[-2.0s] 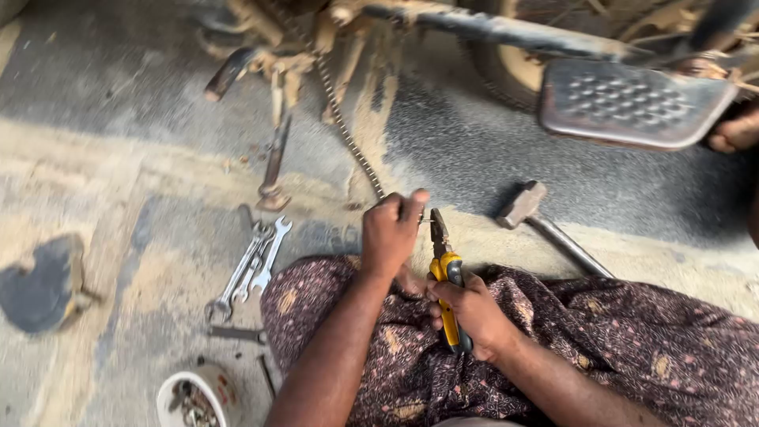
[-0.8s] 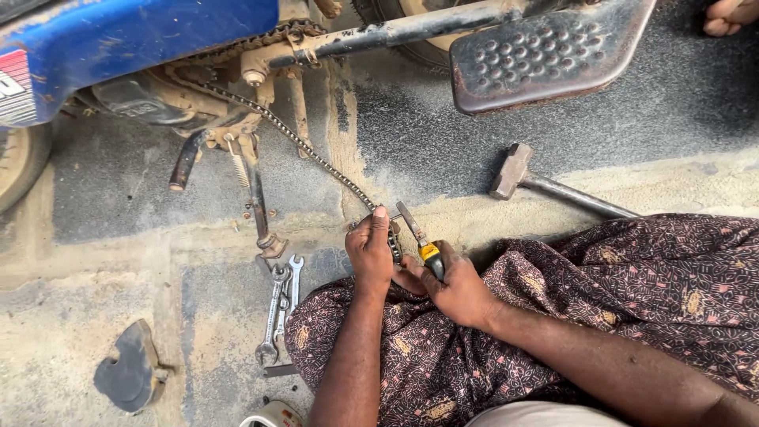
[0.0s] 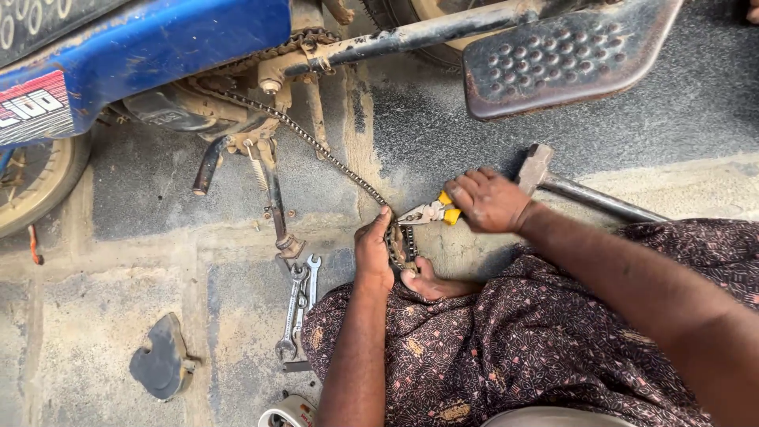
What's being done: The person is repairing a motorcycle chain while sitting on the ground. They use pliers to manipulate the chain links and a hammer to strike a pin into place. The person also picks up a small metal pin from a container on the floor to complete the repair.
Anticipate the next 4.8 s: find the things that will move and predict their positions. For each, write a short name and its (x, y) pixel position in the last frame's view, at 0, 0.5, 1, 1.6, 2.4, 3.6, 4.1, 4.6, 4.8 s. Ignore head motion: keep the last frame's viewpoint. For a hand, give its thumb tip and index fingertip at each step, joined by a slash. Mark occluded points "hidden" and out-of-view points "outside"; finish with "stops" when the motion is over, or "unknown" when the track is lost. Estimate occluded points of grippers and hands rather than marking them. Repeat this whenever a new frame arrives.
motorcycle drive chain: (350, 174) (341, 178) (347, 171) (354, 166) (341, 184) (343, 207) (325, 254) (354, 256) (379, 257)
yellow-handled pliers: (446, 211) (449, 228) (451, 230) (452, 235) (451, 243) (478, 237) (481, 249) (492, 232) (492, 232)
left hand: (385, 209)/(393, 224) (391, 213)/(404, 222) (389, 211)/(397, 216) (393, 206)/(401, 210) (407, 224)/(410, 212) (340, 238)/(346, 222) (311, 278)/(306, 262) (301, 288)/(297, 270) (301, 294)/(307, 278)
right hand: (463, 198)/(447, 180) (462, 242)/(457, 212) (459, 249)/(458, 218) (437, 256)/(452, 242) (449, 266)/(443, 250) (479, 258)/(493, 221) (480, 258)/(497, 227) (450, 270)/(452, 251) (445, 275)/(445, 255)

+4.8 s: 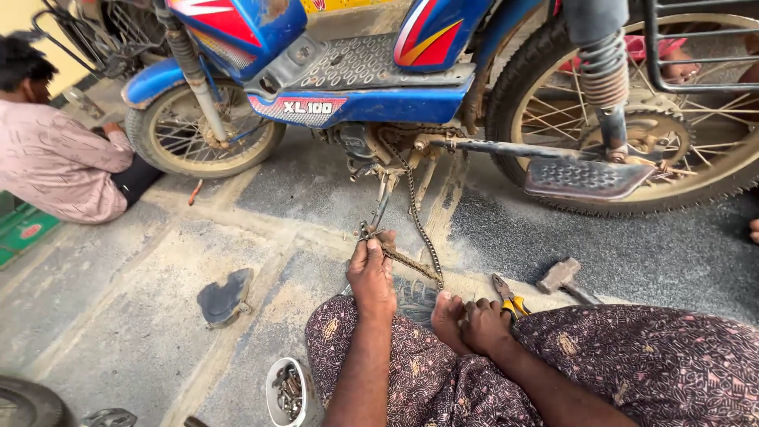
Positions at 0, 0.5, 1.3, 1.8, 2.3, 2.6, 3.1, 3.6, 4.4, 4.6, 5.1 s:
motorcycle drive chain: (427, 243) (444, 233) (457, 237) (431, 217) (414, 226) (404, 237) (399, 232) (382, 231) (379, 233) (378, 234) (381, 249)
metal-handled hammer: (572, 287) (572, 287) (572, 287) (572, 287) (572, 287) (572, 287) (572, 287) (575, 279) (622, 288) (598, 278) (418, 241)
left hand: (374, 239)/(382, 234) (359, 224)/(368, 220) (421, 243)/(423, 240) (365, 192)/(375, 196) (377, 206)/(384, 205) (372, 207)/(377, 206) (346, 204)/(349, 202) (348, 200)/(343, 196) (353, 208)/(355, 201) stops
right hand: (462, 322)/(468, 310) (466, 304)/(472, 300) (473, 297)/(481, 286) (466, 301)/(475, 296) (435, 305)/(446, 282) (436, 301)/(439, 290) (443, 288)/(442, 277) (546, 312)/(564, 287) (621, 310)/(629, 297) (602, 291)/(616, 280) (421, 252)/(429, 239)

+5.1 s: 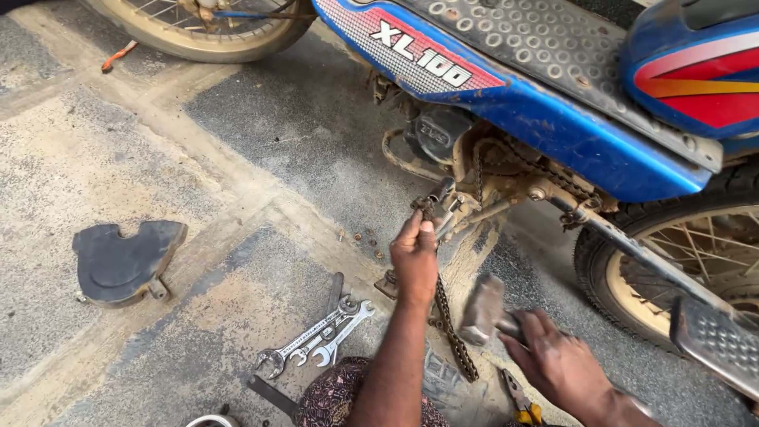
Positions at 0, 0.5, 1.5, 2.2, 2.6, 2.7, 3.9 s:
motorcycle drive chain: (442, 297) (444, 311) (440, 264) (446, 269) (456, 230) (446, 284) (452, 240)
metal-handled hammer: (512, 326) (446, 265) (414, 295) (422, 283) (436, 263) (411, 296) (434, 298)
left hand: (430, 222)/(435, 211) (439, 227)/(410, 202) (431, 234)/(412, 213) (433, 245)/(432, 226) (438, 241)/(434, 232) (440, 240)/(435, 233) (433, 249)/(433, 239)
right hand: (510, 342)/(518, 324) (446, 285)/(462, 263) (428, 309)/(432, 283) (422, 308)/(428, 268) (431, 291)/(437, 246) (418, 322)/(421, 274) (438, 319)/(449, 299)

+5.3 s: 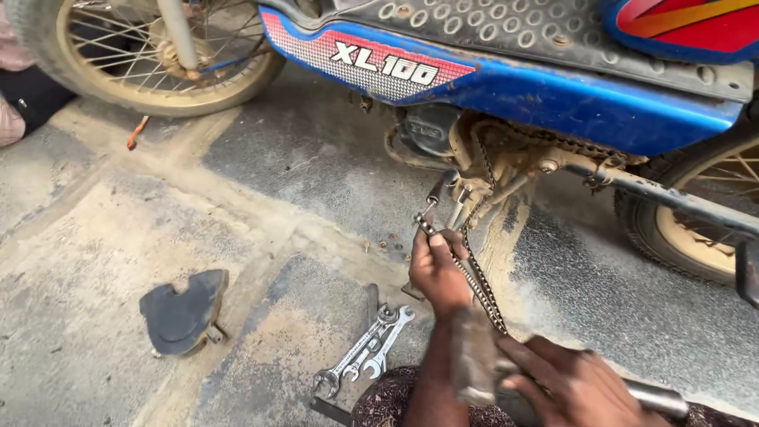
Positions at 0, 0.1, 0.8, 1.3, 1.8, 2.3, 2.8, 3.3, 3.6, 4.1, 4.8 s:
motorcycle drive chain: (474, 267) (477, 265) (505, 272) (512, 275) (514, 280) (517, 283) (516, 279) (497, 263) (489, 262) (486, 262) (461, 257)
metal-handled hammer: (510, 368) (533, 372) (622, 326) (621, 333) (615, 330) (617, 327) (622, 328) (621, 329) (621, 331) (617, 329) (609, 316)
left hand: (436, 235)/(435, 217) (437, 230)/(432, 207) (486, 240)/(488, 217) (500, 248)/(508, 228) (508, 254)/(516, 238) (507, 253)/(516, 236) (505, 246)/(513, 228) (423, 227)/(435, 229) (417, 229)/(420, 217) (427, 225)/(424, 216) (434, 226)/(421, 206)
right hand: (508, 386)/(494, 336) (538, 394)/(529, 350) (614, 334)/(615, 314) (613, 337)/(617, 315) (607, 334)/(612, 313) (605, 331)/(610, 311) (609, 333)/(618, 312) (613, 338)/(622, 317) (613, 338)/(621, 315) (608, 337)/(616, 316) (606, 324)/(623, 324)

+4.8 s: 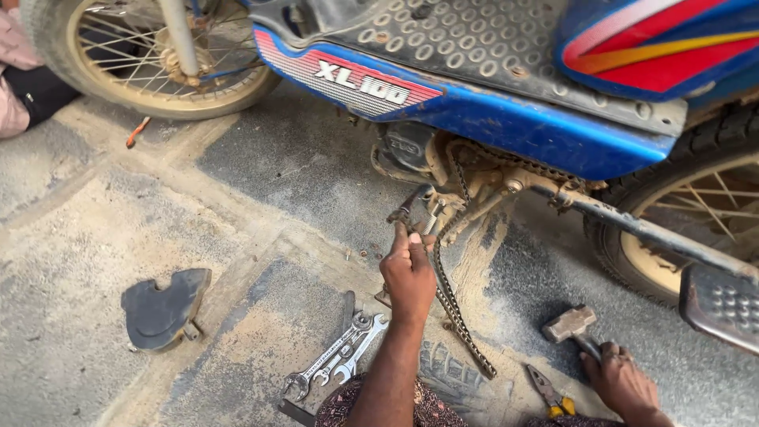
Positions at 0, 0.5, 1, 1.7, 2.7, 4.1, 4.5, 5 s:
motorcycle drive chain: (441, 270) (421, 276) (427, 318) (434, 313) (434, 314) (422, 250) (420, 256) (429, 273)
metal-handled hammer: (591, 346) (514, 309) (358, 261) (362, 257) (377, 257) (368, 280) (350, 300) (384, 293)
left hand: (417, 238)/(408, 218) (405, 233)/(409, 220) (366, 247)/(394, 228) (389, 233)/(394, 218) (416, 245)/(420, 235) (411, 233)/(414, 226) (408, 238)/(411, 227) (411, 241)/(410, 228)
right hand: (586, 354)/(604, 356) (524, 325)/(529, 301) (383, 290)/(381, 241) (391, 288)/(383, 248) (402, 283)/(397, 255) (400, 312)/(390, 271) (385, 336)/(370, 293) (414, 326)/(412, 323)

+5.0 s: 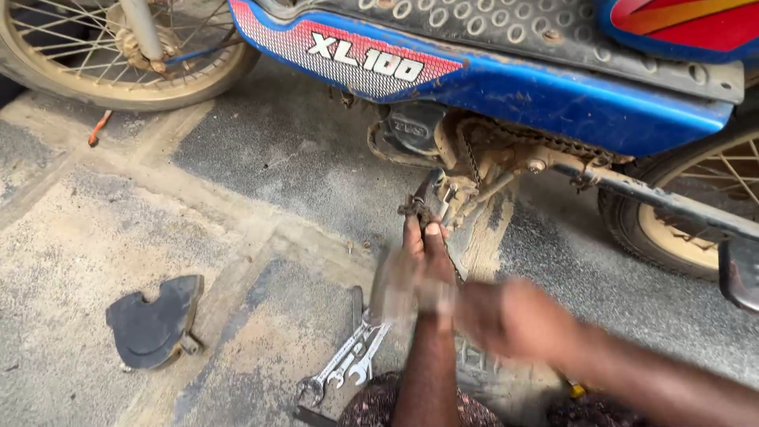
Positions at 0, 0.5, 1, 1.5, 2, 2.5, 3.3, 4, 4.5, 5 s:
motorcycle drive chain: (452, 259) (466, 305) (468, 272) (504, 268) (502, 236) (508, 279) (484, 250) (468, 249) (464, 236) (461, 226)
yellow-handled pliers: (574, 387) (574, 387) (574, 387) (574, 387) (574, 387) (567, 367) (606, 382) (589, 377) (587, 369) (593, 371)
metal-handled hammer: (432, 294) (446, 260) (585, 344) (613, 318) (611, 315) (621, 320) stops
left hand: (431, 227)/(426, 212) (440, 242)/(443, 224) (425, 236)/(443, 236) (471, 249)/(486, 225) (522, 269)/(540, 253) (509, 241)/(519, 240) (508, 299)/(509, 287) (521, 318)/(512, 300) (507, 311)/(504, 298) (493, 301)/(492, 292)
right hand: (456, 322)/(451, 318) (454, 282)/(444, 266) (591, 359)/(570, 322) (595, 333)/(598, 304) (592, 319)/(591, 341) (548, 381)/(565, 347) (553, 380)/(538, 370) (545, 395)/(534, 381) (532, 377)/(521, 386) (527, 370)/(521, 381)

